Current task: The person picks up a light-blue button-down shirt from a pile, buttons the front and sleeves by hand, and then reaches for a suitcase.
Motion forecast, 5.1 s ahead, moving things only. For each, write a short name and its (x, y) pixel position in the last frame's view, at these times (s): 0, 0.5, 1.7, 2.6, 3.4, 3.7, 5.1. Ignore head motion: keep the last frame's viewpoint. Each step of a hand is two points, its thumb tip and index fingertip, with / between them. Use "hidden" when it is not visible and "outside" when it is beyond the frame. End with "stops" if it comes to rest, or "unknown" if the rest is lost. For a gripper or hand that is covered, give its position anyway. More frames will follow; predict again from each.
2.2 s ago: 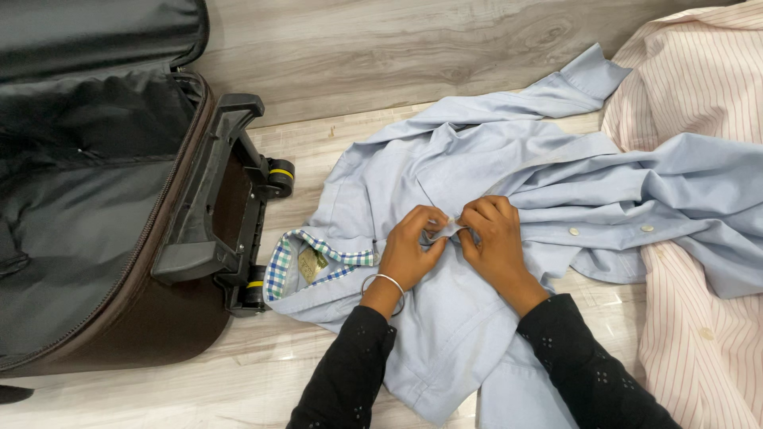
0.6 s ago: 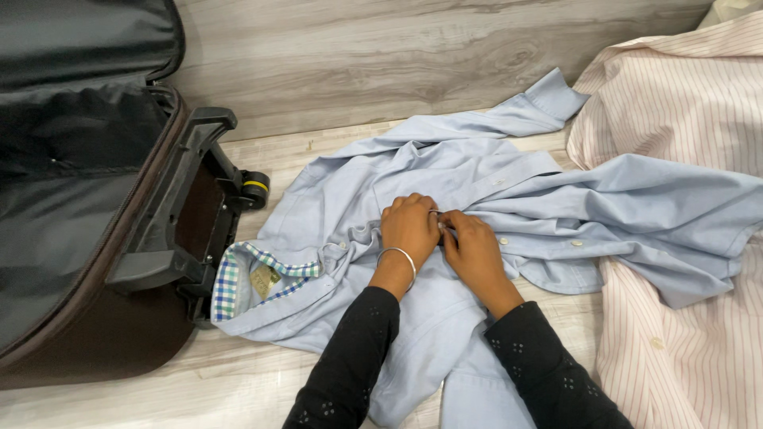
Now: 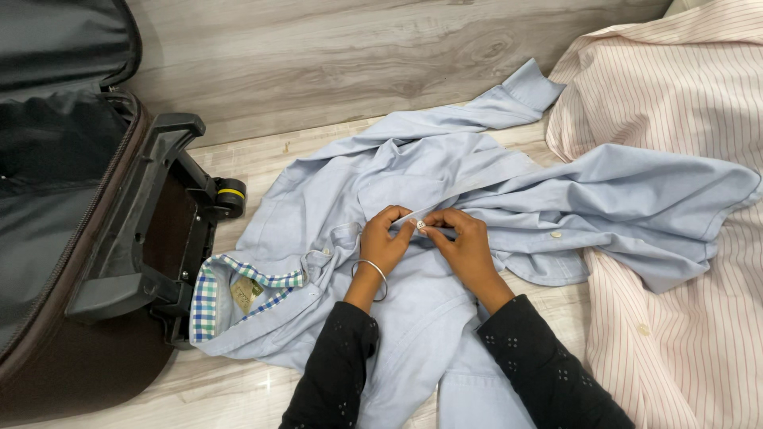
light-blue button-down shirt: (435, 193) (429, 194) (430, 201) (425, 201) (432, 207) (426, 206) (427, 203)
left hand: (412, 220)/(413, 219) (418, 229)/(419, 219) (418, 240)/(422, 229) (412, 217)/(397, 198) (418, 215)/(416, 212) (419, 216)/(417, 218) (432, 235)/(425, 229)
right hand: (422, 231)/(426, 220) (423, 232)/(431, 208) (429, 233)/(428, 227) (432, 241)/(435, 233) (428, 254)/(423, 239) (431, 244)/(433, 231) (442, 231)/(447, 225)

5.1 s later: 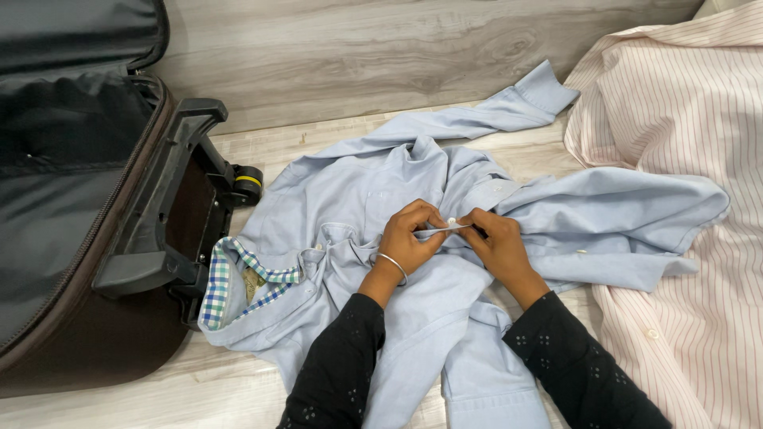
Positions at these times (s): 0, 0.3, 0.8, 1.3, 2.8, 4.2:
light-blue button-down shirt: (444, 200) (440, 198) (428, 224) (414, 225) (430, 204) (422, 199)
left hand: (448, 233)/(441, 226) (453, 238)/(456, 221) (410, 209)/(415, 201) (378, 204)/(384, 202) (434, 221)/(431, 226) (438, 229)/(439, 224)
right hand: (457, 229)/(462, 224) (462, 229)/(462, 222) (450, 228)/(448, 209) (454, 230)/(459, 216) (437, 246)/(459, 239) (450, 235)/(450, 228)

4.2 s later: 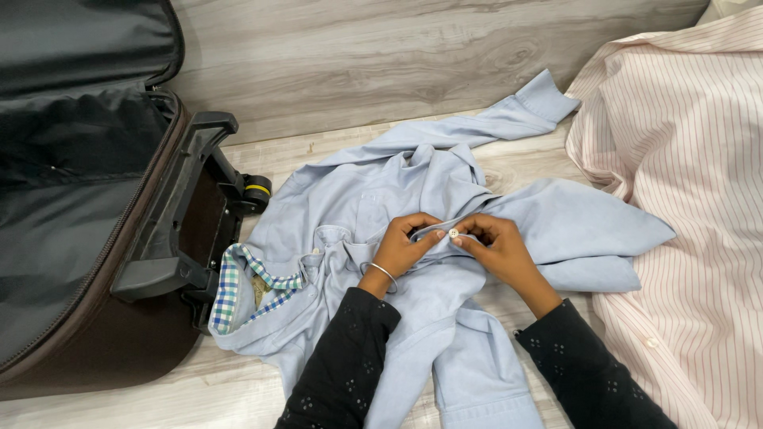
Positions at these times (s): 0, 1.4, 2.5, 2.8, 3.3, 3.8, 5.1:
light-blue button-down shirt: (427, 205) (423, 209) (413, 238) (420, 237) (426, 238) (444, 252) (407, 229)
left hand: (442, 234)/(444, 230) (454, 243)/(462, 224) (398, 207)/(401, 193) (399, 208)/(402, 200) (433, 235)/(451, 212) (472, 194)/(471, 189) (464, 211)/(466, 215)
right hand: (454, 240)/(454, 233) (474, 234)/(474, 226) (524, 197)/(525, 178) (457, 252)/(458, 238) (447, 251)/(453, 240) (471, 233)/(479, 226) (469, 229)/(476, 219)

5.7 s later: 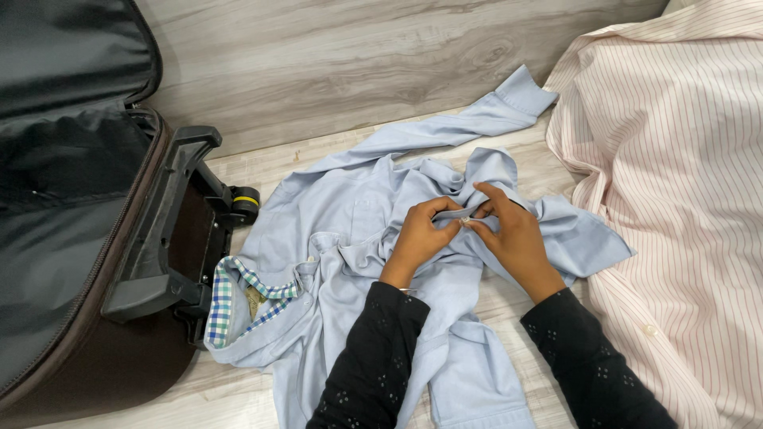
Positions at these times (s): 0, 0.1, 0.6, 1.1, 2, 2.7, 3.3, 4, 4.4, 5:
light-blue button-down shirt: (393, 232) (394, 232) (395, 235) (398, 239) (390, 241) (386, 240) (400, 228) (383, 233) (404, 250) (421, 267)
left hand: (460, 222)/(460, 213) (462, 225)/(461, 215) (472, 224)/(467, 218) (460, 223)/(468, 215) (461, 227)/(460, 215) (454, 224)/(456, 217) (469, 213)/(456, 229) (468, 218)/(450, 221) (364, 177)/(377, 168) (456, 211)/(457, 197)
right hand: (468, 225)/(475, 193) (469, 228)/(476, 206) (478, 219)/(485, 217) (476, 223)/(478, 221) (475, 225)/(468, 215) (476, 221)/(471, 202) (519, 138)/(518, 105) (523, 92)/(520, 84) (517, 185)/(514, 179) (489, 225)/(490, 218)

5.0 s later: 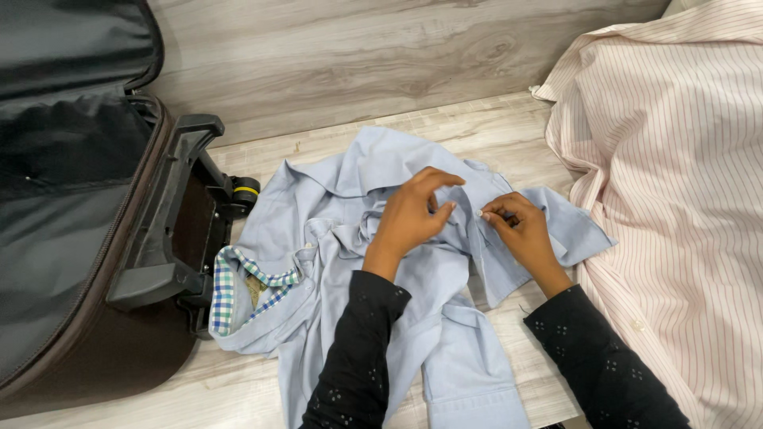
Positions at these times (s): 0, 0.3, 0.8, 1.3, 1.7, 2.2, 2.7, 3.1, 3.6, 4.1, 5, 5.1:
light-blue button-down shirt: (417, 256) (391, 233) stops
left hand: (452, 202)/(453, 189) (456, 220)/(462, 211) (468, 221)/(471, 214) (474, 224)/(471, 217) (473, 223)/(473, 214) (472, 230)/(472, 217) (468, 222)/(469, 222) (467, 218)/(463, 219) (462, 214)/(460, 225) (466, 216)/(460, 230) (485, 239)/(486, 210) (475, 246)/(477, 227)
right hand: (483, 217)/(484, 210) (477, 224)/(478, 214) (481, 217)/(483, 212) (482, 218)/(482, 213) (480, 221)/(481, 217) (475, 233)/(481, 221) (476, 227)/(479, 226) (476, 223)/(478, 221) (469, 226)/(474, 221) (466, 237)/(476, 225) (491, 228)/(494, 221) (490, 228)/(491, 224)

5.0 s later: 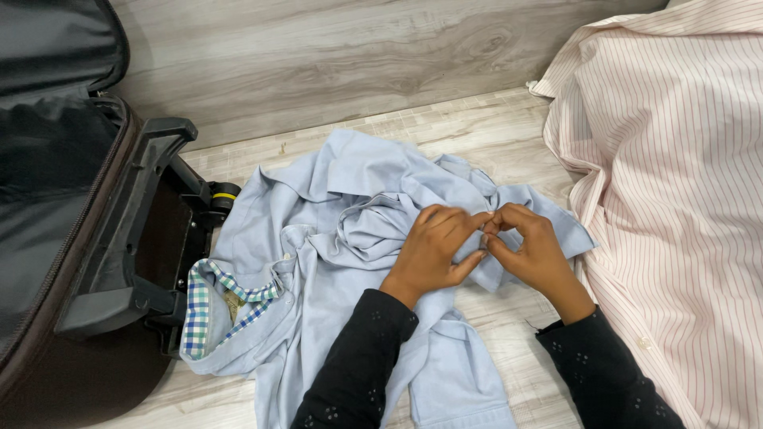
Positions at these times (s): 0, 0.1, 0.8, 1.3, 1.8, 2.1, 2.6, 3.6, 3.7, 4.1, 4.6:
left hand: (479, 253)/(480, 223) (468, 259)/(471, 238) (451, 273)/(458, 257) (469, 256)/(475, 248) (476, 257)/(478, 245) (478, 256)/(477, 247) (474, 268)/(472, 256) (480, 272)/(480, 261) (479, 271)/(480, 261) (477, 262)/(478, 254) (475, 261)/(474, 251)
right hand: (485, 240)/(489, 233) (485, 240)/(486, 235) (483, 285)/(475, 272) (486, 255)/(483, 247) (489, 255)/(489, 248) (495, 255)/(488, 250) (489, 263)/(488, 255) (490, 254)/(489, 251) (489, 254)/(490, 249) (491, 262)/(490, 239) (507, 249)/(497, 238)

